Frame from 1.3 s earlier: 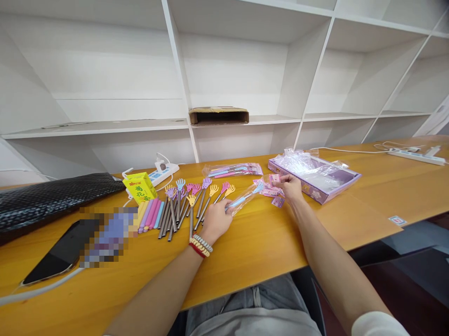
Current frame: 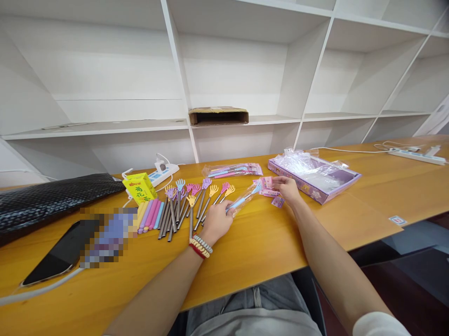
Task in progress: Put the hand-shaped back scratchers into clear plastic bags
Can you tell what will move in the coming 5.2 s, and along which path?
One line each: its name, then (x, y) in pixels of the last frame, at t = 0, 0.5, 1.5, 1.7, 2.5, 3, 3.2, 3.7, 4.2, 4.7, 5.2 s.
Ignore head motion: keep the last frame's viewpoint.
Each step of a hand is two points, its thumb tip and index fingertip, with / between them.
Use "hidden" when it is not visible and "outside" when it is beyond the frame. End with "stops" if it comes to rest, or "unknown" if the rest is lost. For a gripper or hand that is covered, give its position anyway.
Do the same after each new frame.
blue back scratcher in clear plastic bag: (244, 197) (245, 198) (246, 199) (247, 198) (249, 198) (245, 194) (239, 191) (229, 171) (231, 166) stops
small pink label card: (267, 183) (266, 185) (268, 182) (269, 182) (270, 183) (271, 183) (269, 182) (258, 168) (252, 162) stops
left hand: (233, 209)/(234, 204) (233, 209)/(233, 204) (235, 211)/(237, 206) (235, 211)/(237, 206) (236, 209)/(237, 204) (230, 200)/(223, 194) (224, 194)/(213, 188) (211, 171)/(199, 169) (216, 164)/(209, 162) (219, 168)/(214, 172) (217, 171)/(210, 166)
right hand: (271, 186)/(271, 181) (273, 187)/(269, 182) (269, 183)/(268, 178) (270, 181)/(269, 181) (272, 182)/(272, 185) (270, 182)/(270, 184) (269, 181)/(268, 181) (259, 170)/(259, 162) (251, 163)/(251, 160) (249, 168)/(249, 164) (250, 173)/(252, 163)

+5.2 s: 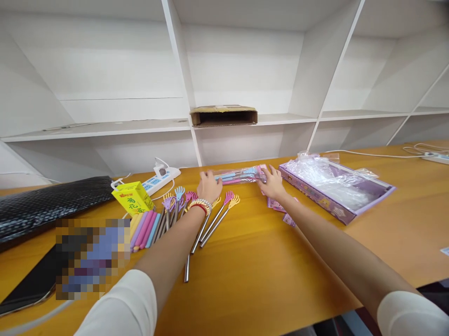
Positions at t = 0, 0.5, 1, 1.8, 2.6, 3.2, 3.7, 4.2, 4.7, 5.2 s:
yellow-headed metal back scratcher: (220, 219) (220, 219) (220, 219) (220, 219) (220, 219) (220, 226) (230, 223) (234, 221) stops
left hand: (221, 178)/(213, 172) (228, 206)/(225, 200) (220, 220)/(218, 219) (223, 212)/(218, 214) (216, 230)/(211, 229) (218, 231)/(211, 234) (217, 227)/(213, 229) (216, 224)/(216, 226) (215, 222)/(212, 233) (218, 227)/(219, 226)
right hand: (258, 181)/(261, 169) (259, 198)/(258, 193) (256, 209)/(254, 207) (255, 212)/(253, 210) (256, 213)/(254, 211) (254, 215)/(253, 213) (254, 215)/(253, 214) (251, 214)/(252, 198) (253, 212)/(251, 201) (255, 205)/(255, 209)

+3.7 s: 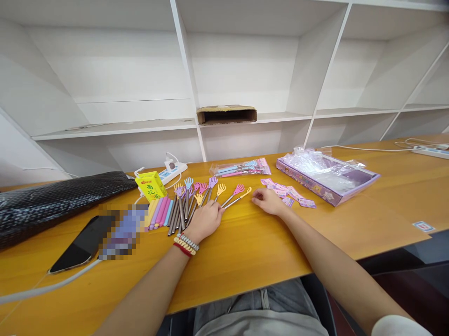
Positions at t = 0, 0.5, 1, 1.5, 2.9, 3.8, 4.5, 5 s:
right hand: (255, 200)/(253, 199) (252, 198)/(253, 185) (253, 196)/(252, 187) (255, 189)/(256, 194) (275, 190)/(277, 189) (271, 183)/(271, 183) (273, 190)/(274, 190) (272, 185)/(271, 183)

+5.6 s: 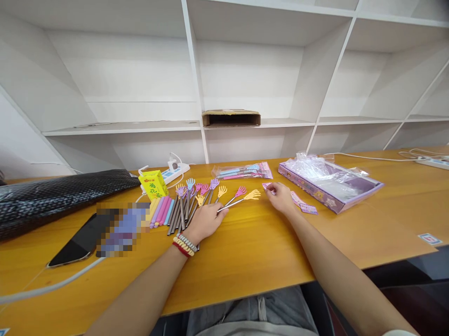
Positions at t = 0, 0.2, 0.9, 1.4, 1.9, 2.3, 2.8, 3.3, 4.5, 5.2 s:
yellow-headed metal back scratcher: (237, 202) (238, 201) (238, 202) (238, 205) (238, 209) (239, 212) (238, 213) (235, 215) (233, 215) (238, 210)
left hand: (226, 209)/(223, 213) (227, 209)/(222, 213) (226, 209)/(223, 214) (228, 211)/(226, 214) (231, 218)/(227, 220) (232, 222)/(229, 223) (230, 215)/(227, 218) (212, 204)/(208, 201) (215, 204)/(209, 201) (230, 219)/(230, 217)
right hand: (269, 190)/(266, 191) (268, 190)/(266, 190) (263, 197)/(258, 191) (257, 199)/(258, 197) (257, 202)/(257, 202) (257, 204)/(255, 204) (259, 204)/(256, 204) (259, 203)/(256, 204) (257, 202)/(256, 204) (259, 198)/(257, 196)

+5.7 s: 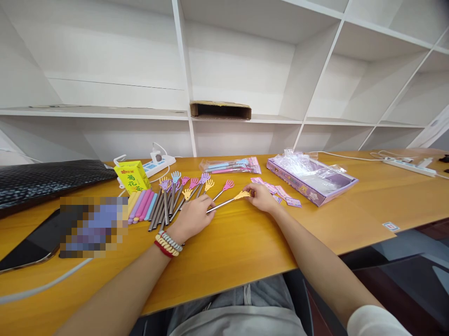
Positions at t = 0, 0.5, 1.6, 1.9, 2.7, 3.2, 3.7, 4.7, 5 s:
yellow-headed metal back scratcher: (226, 203) (227, 201) (234, 199) (239, 197) (252, 199) stops
left hand: (213, 210)/(215, 209) (217, 211)/(216, 213) (221, 210)/(222, 208) (214, 200)/(213, 199) (143, 193)/(129, 196) (143, 194)/(129, 197) (139, 195)/(131, 198) unknown
right hand: (248, 197)/(244, 193) (246, 194)/(244, 194) (242, 197)/(237, 194) (249, 184)/(247, 189) (253, 178)/(255, 188) stops

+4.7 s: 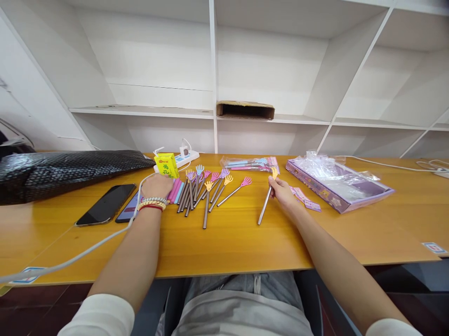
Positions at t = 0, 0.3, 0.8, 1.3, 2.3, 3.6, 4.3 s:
yellow-headed metal back scratcher: (268, 196) (268, 196) (268, 189) (265, 183) (261, 184) (255, 188) (256, 190)
yellow handle grip: hidden hidden (220, 181) (231, 192) (229, 191) (226, 193) (224, 190)
right hand: (269, 178)/(272, 188) (270, 177)/(271, 187) (275, 177)/(275, 182) (276, 177)/(275, 179) (282, 175)/(273, 181) (271, 180)/(274, 181) (274, 177)/(280, 191)

